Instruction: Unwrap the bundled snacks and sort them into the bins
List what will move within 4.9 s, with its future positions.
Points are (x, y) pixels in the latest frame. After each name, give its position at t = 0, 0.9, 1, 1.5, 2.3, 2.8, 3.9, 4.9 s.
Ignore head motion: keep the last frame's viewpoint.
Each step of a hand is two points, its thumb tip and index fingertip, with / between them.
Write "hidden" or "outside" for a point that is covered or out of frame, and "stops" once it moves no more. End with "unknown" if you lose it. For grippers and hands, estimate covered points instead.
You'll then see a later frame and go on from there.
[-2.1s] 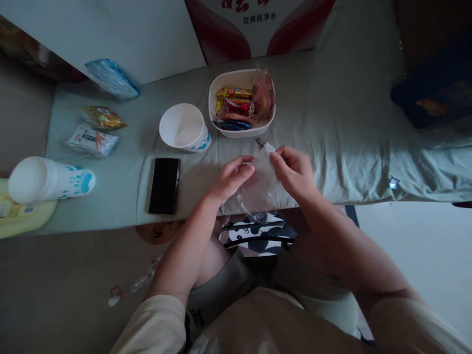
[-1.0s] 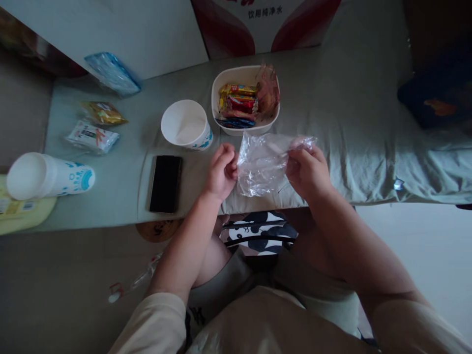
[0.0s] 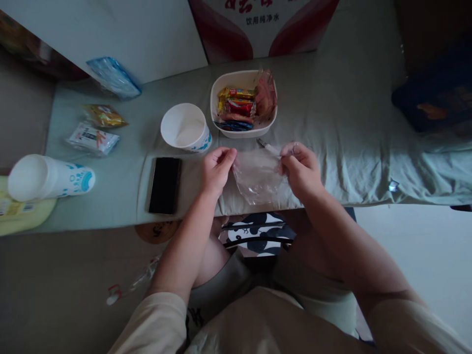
clear plastic wrap: (257, 175) (254, 164) (255, 165) (257, 156) (255, 154) (258, 155) (258, 169) (240, 168)
left hand: (240, 146)/(234, 158) (248, 165)/(241, 165) (247, 163)/(241, 163) (241, 160)/(230, 161) (239, 159)/(228, 141) (256, 171)/(256, 152) (256, 170)/(251, 166) (238, 167)/(225, 166)
right hand: (278, 156)/(282, 156) (264, 162)/(272, 161) (261, 165)/(266, 165) (279, 154)/(279, 152) (272, 155)/(279, 156) (257, 170)/(266, 171) (261, 163)/(266, 159) (250, 149)/(254, 166)

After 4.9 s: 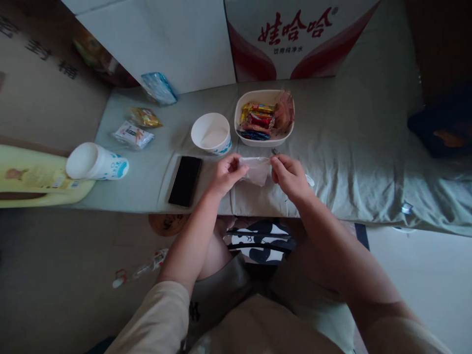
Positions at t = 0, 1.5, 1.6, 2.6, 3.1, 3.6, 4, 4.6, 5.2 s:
clear plastic wrap: (257, 170) (216, 133) stops
clear plastic wrap: (142, 116) hidden hidden hidden (254, 189) (259, 162) (262, 158) (271, 161) (265, 149)
yellow snack packet: (146, 117) (146, 117) (146, 117) (205, 146) (241, 164) (250, 150) (253, 152) (264, 158) (257, 148)
left hand: (254, 170)/(242, 168) (216, 126)/(223, 128) (178, 91)/(186, 91) unknown
right hand: (267, 155)/(268, 171) (248, 163)/(246, 172) (247, 166)/(245, 175) (243, 169)/(244, 176) (255, 182)/(257, 157) (260, 174)/(261, 171) (262, 167)/(269, 164) (270, 172)/(281, 140) (265, 162)/(271, 159)

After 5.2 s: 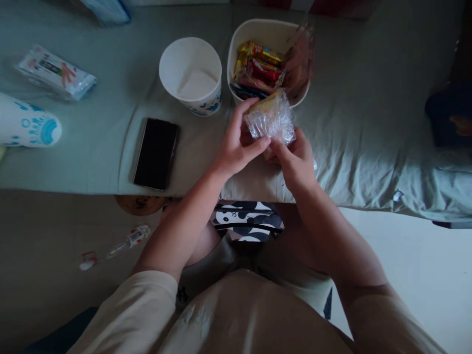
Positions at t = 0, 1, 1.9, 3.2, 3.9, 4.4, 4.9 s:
clear plastic wrap: (271, 119) (260, 108) (257, 126) (252, 143) (287, 141) (258, 173) (262, 171)
yellow snack packet: (268, 114) (254, 103) (253, 122) (263, 154) (281, 145) (275, 161) (279, 157)
white utility knife: (313, 164) (278, 135) (290, 145) (293, 144) (286, 136) (281, 130) (281, 130)
left hand: (268, 143)/(258, 102) (262, 134)/(251, 110) (257, 149)/(239, 109) (231, 121)/(231, 110) (245, 155)/(245, 158) (254, 154)/(252, 156) (261, 164)/(262, 140)
right hand: (267, 138)/(272, 134) (280, 140)/(271, 145) (283, 146)/(281, 141) (293, 157)/(289, 143) (336, 135)/(336, 132) (280, 175)/(271, 170) (278, 186)/(280, 181)

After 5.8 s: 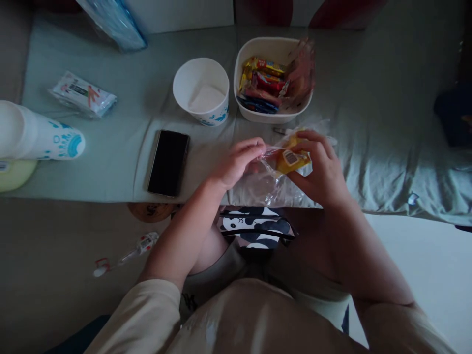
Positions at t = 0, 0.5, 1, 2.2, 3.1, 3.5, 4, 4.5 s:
clear plastic wrap: (277, 172) (277, 172) (280, 178) (275, 174) (270, 175) (261, 179) (263, 176) (324, 144)
yellow snack packet: (293, 157) hidden hidden (295, 102) (296, 99) stops
left hand: (269, 144)/(261, 159) (251, 123)/(255, 143) (253, 150)/(246, 163) (257, 154)/(258, 163) (256, 153)/(257, 163) (256, 146)/(252, 160) (258, 138)/(260, 157) (265, 141)/(298, 147)

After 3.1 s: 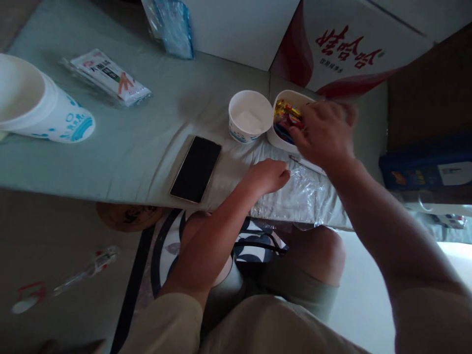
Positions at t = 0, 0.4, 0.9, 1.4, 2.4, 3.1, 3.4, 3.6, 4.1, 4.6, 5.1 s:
clear plastic wrap: (296, 192) (286, 194) (296, 192) (337, 175) (296, 176) (303, 177) (287, 180) (284, 178) (296, 167) (297, 167) (304, 168)
left hand: (286, 172)/(282, 180) (287, 167)/(279, 177) (312, 164)/(297, 176) (330, 167)/(316, 173) (282, 176)/(296, 170) (288, 178)/(275, 136) (274, 165)/(271, 141) (268, 160)/(266, 140) (269, 135)/(260, 134) (278, 143)/(265, 145) (287, 152)/(273, 153)
right hand: (293, 130)/(297, 117) (303, 179)/(302, 171) (296, 190)/(303, 194) (342, 165)/(335, 174) (312, 181)/(308, 183) (331, 164)/(323, 168) (319, 170)/(314, 175) (311, 175)/(306, 175) (327, 168)/(324, 168) (328, 165)/(324, 168) (336, 164)/(333, 163)

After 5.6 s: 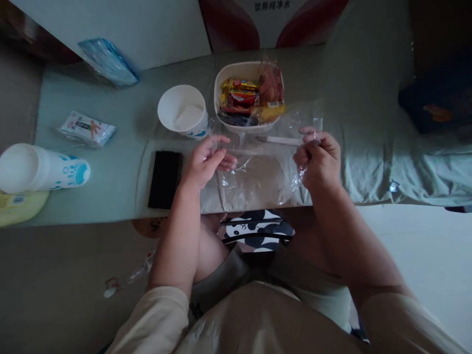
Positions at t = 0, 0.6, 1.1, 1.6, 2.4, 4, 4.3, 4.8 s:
clear plastic wrap: (267, 152) (268, 140) (271, 141) (252, 149) (258, 166) (265, 173) (260, 182) (259, 185)
left hand: (229, 149)/(227, 142) (224, 151)/(217, 154) (208, 149)/(212, 157) (219, 151)/(208, 140) (208, 138)/(202, 130) (258, 162)/(259, 161) (250, 157)/(244, 161) (249, 161)/(250, 158)
right hand: (302, 139)/(302, 143) (304, 143)/(310, 151) (314, 147)/(327, 153) (288, 151)/(302, 131) (307, 161)/(308, 143) (276, 167)/(278, 158) (266, 172)/(268, 155) (278, 160)/(279, 152)

